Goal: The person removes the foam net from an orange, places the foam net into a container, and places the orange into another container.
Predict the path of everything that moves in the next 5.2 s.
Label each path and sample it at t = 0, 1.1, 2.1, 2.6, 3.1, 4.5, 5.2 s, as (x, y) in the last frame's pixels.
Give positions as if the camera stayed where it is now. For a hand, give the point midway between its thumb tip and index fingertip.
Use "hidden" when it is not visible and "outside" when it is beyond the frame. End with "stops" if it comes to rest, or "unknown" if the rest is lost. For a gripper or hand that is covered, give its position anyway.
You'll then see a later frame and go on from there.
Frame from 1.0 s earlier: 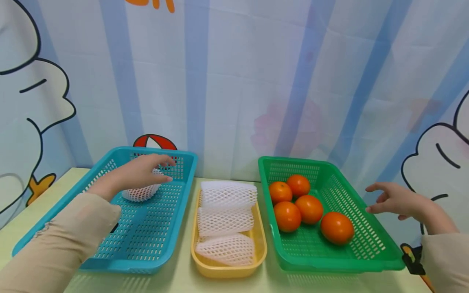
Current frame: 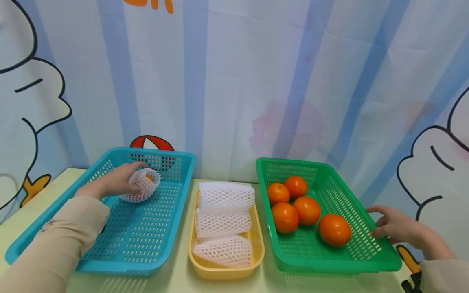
white foam net: (142, 186) (155, 186) (159, 183) (158, 176) (161, 172) (176, 170) (184, 172)
orange: (142, 185) (151, 186) (154, 183) (153, 175) (156, 172) (171, 170) (178, 172)
left hand: (153, 177) (158, 184) (160, 180) (160, 173) (162, 170) (176, 169) (183, 171)
right hand: (358, 217) (358, 217) (358, 216) (358, 217) (358, 216) (357, 215) (354, 204)

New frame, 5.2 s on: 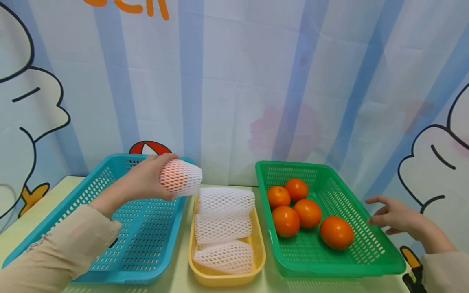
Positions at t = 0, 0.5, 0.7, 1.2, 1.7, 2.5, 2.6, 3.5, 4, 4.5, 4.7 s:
white foam net: (181, 177) (189, 178) (192, 178) (200, 178) (211, 180) (225, 185) (225, 185) (235, 190) (239, 191) (245, 190) (247, 189)
orange: (175, 177) (183, 178) (187, 178) (194, 178) (205, 180) (219, 185) (220, 185) (229, 189) (233, 190) (238, 190) (241, 189)
left hand: (182, 176) (189, 175) (192, 176) (200, 175) (210, 178) (223, 182) (224, 182) (233, 187) (237, 189) (242, 190) (243, 190)
right hand: (356, 206) (350, 200) (346, 199) (334, 195) (321, 192) (296, 186) (293, 186) (260, 193) (251, 189) stops

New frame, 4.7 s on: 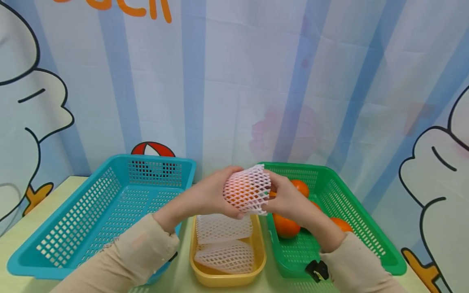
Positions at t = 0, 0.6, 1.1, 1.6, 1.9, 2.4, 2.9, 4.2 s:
white foam net: (248, 190) (252, 186) (250, 190) (242, 198) (240, 202) (231, 233) (229, 239) (228, 241)
orange: (242, 190) (249, 186) (255, 190) (262, 196) (269, 196) (285, 196) (298, 220) hidden
left hand: (244, 190) (249, 185) (246, 192) (229, 203) (227, 208) (224, 224) (220, 230) unknown
right hand: (252, 187) (249, 181) (254, 184) (256, 186) (264, 187) (279, 187) (287, 210) unknown

